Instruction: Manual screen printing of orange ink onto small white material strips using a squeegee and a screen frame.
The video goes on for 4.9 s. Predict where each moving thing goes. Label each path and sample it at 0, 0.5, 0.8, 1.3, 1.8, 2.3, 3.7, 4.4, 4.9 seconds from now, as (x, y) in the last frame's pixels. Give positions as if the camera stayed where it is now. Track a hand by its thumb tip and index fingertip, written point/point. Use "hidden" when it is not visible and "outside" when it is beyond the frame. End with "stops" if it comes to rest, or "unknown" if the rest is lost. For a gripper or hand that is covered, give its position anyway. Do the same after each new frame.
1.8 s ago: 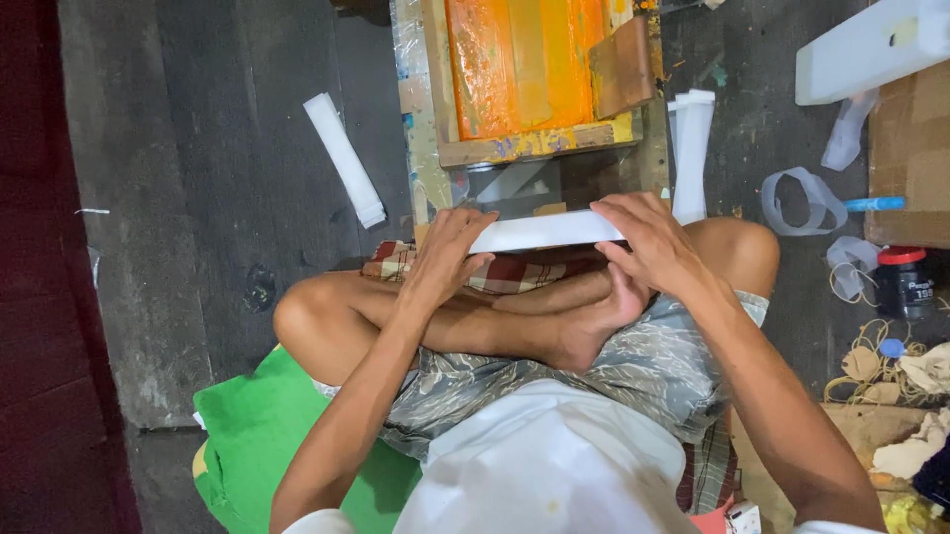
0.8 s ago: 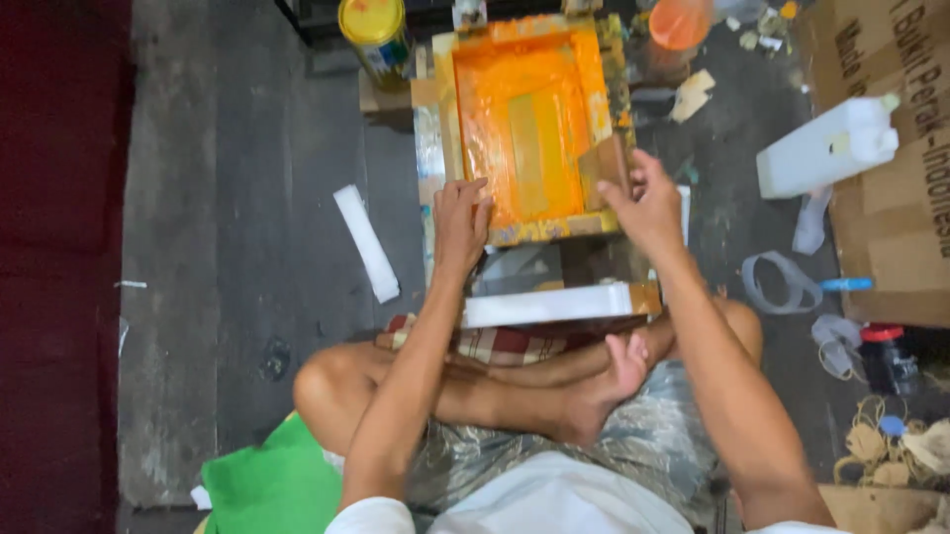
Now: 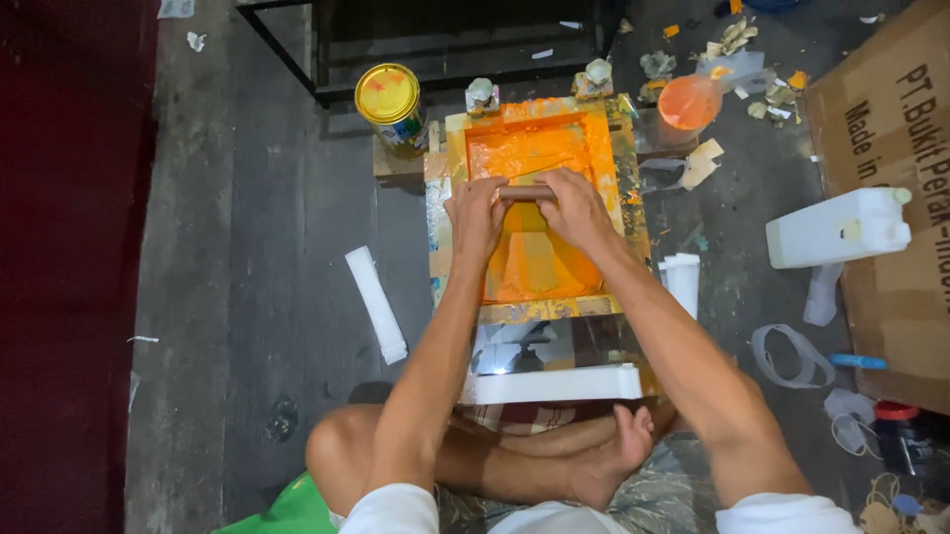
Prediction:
wooden squeegee: (524, 194) (546, 277) (550, 294) (539, 246) (529, 185) (541, 246) (554, 290) (538, 186) (543, 228)
left hand: (506, 200)/(509, 182) (512, 278)/(519, 262) (518, 292)/(516, 278) (516, 266)/(503, 231) (503, 197)/(501, 182) (511, 250)/(512, 237) (517, 294)/(521, 274) (513, 202)/(506, 196) (511, 236)/(517, 219)
right hand: (544, 204)/(533, 181) (570, 280)/(558, 264) (567, 295)/(567, 268) (560, 261)/(569, 226) (549, 194)/(558, 173) (575, 243)/(569, 232) (572, 293)/(578, 276) (553, 201)/(568, 186) (573, 234)/(563, 217)

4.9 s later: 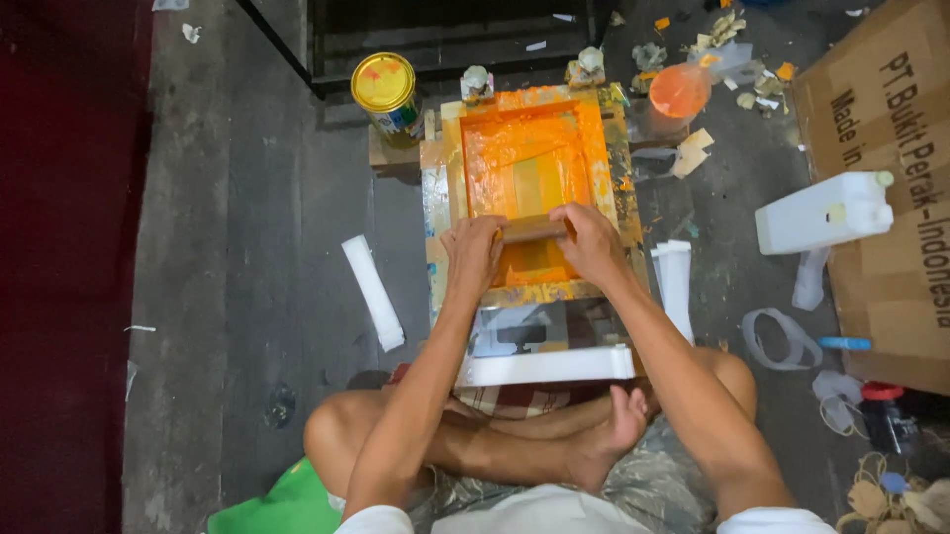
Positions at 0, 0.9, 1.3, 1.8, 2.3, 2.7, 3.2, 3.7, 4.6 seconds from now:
wooden squeegee: (533, 230) (538, 265) (532, 248) (520, 175) (533, 235) (541, 285) (535, 268) (531, 225) (536, 243)
left hand: (502, 239)/(508, 222) (516, 283)/(507, 267) (508, 266)/(498, 244) (497, 189)/(494, 174) (499, 242)/(504, 228) (508, 289)/(511, 277) (512, 280)/(506, 269) (507, 239)/(501, 232) (508, 244)/(504, 236)
right hand: (562, 237)/(552, 220) (557, 280)/(569, 252) (558, 263)/(567, 234) (546, 186)/(552, 150) (559, 235)/(559, 236) (566, 290)/(566, 274) (560, 279)/(569, 257) (555, 239)/(560, 211) (571, 250)/(563, 233)

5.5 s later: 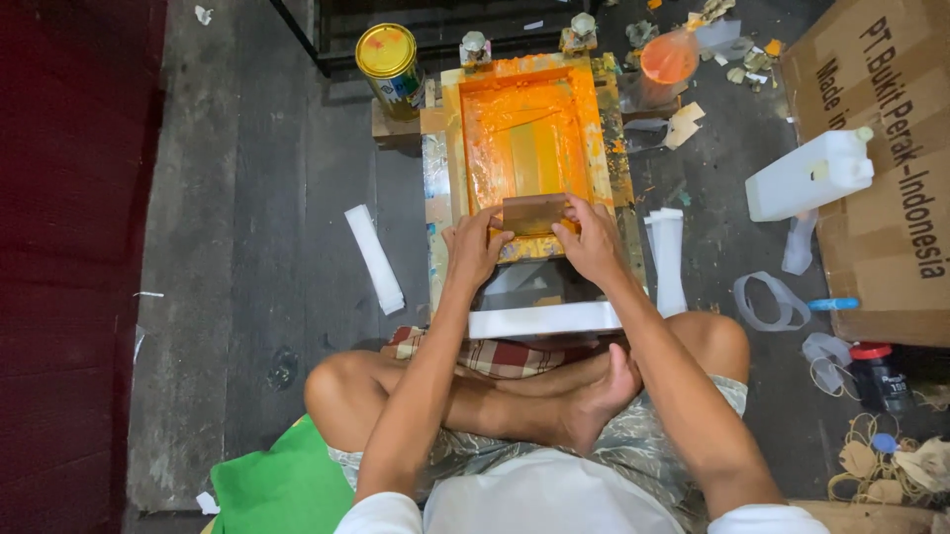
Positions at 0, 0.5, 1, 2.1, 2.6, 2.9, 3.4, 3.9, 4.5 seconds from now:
wooden squeegee: (534, 214) (526, 148) (519, 160) (533, 216) (522, 152) (519, 133) (529, 193) (535, 215) (527, 182)
left hand: (513, 232)/(501, 210) (503, 172)/(488, 136) (490, 171)/(499, 153) (514, 235)/(498, 206) (500, 173)/(484, 137) (497, 138)/(500, 124) (499, 206)/(507, 185) (510, 234)/(503, 212) (502, 200)/(493, 173)
right hand: (556, 228)/(565, 198) (553, 163)/(560, 124) (551, 165)/(540, 152) (559, 229)/(564, 205) (545, 175)/(556, 132) (545, 141)/(539, 120) (563, 189)/(558, 191) (559, 229)/(566, 205) (549, 194)/(557, 164)

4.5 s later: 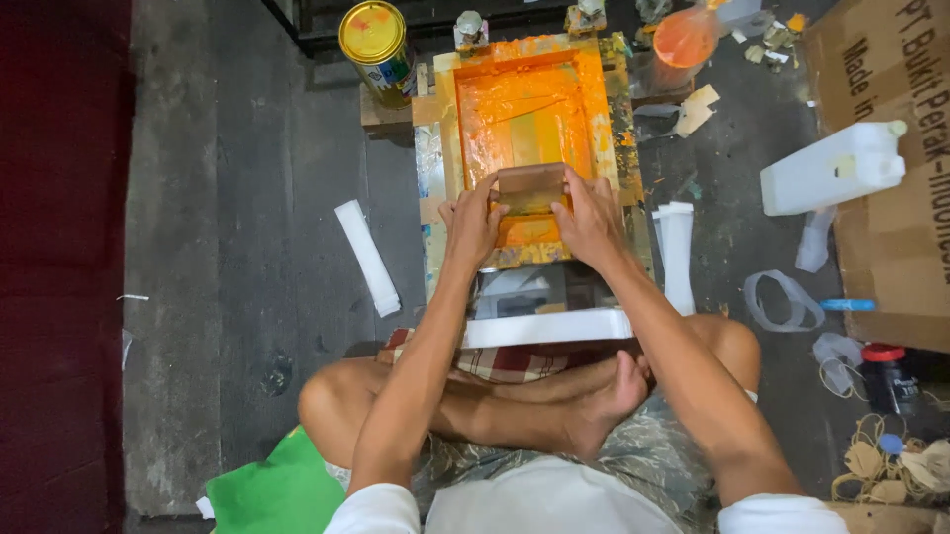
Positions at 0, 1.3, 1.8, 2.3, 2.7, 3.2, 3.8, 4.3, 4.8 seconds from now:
wooden squeegee: (531, 187) (545, 232) (549, 231) (549, 233) (547, 229) (543, 224) (545, 220) (541, 213) (533, 154)
left hand: (505, 206)/(496, 176) (525, 241)/(513, 235) (529, 246)/(510, 237) (529, 250)/(511, 242) (527, 247)/(509, 238) (522, 242)/(507, 235) (522, 235)/(508, 228) (523, 230)/(507, 219) (504, 161)/(504, 148)
right hand: (556, 200)/(564, 168) (578, 241)/(570, 218) (565, 250)/(577, 223) (565, 253)/(575, 231) (564, 251)/(576, 231) (561, 246)/(573, 226) (563, 239)/(574, 222) (564, 232)/(569, 198) (559, 157)/(562, 140)

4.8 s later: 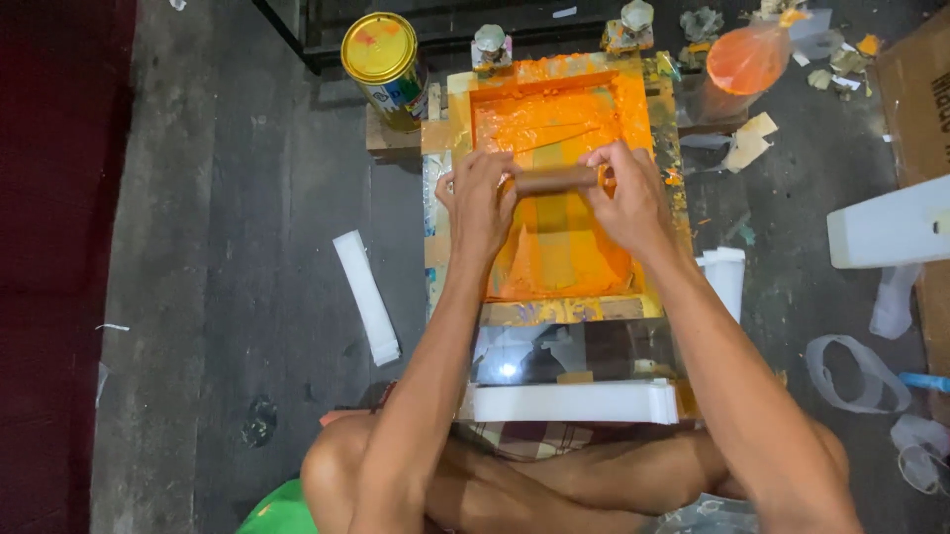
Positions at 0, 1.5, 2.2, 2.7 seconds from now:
wooden squeegee: (554, 181) (555, 227) (549, 179) (567, 261)
left hand: (519, 188)/(519, 173) (524, 253)/(510, 214) (511, 184)/(520, 168) (523, 273)/(531, 251)
right hand: (585, 185)/(590, 167) (585, 247)/(595, 197) (581, 183)/(571, 165) (603, 271)/(602, 251)

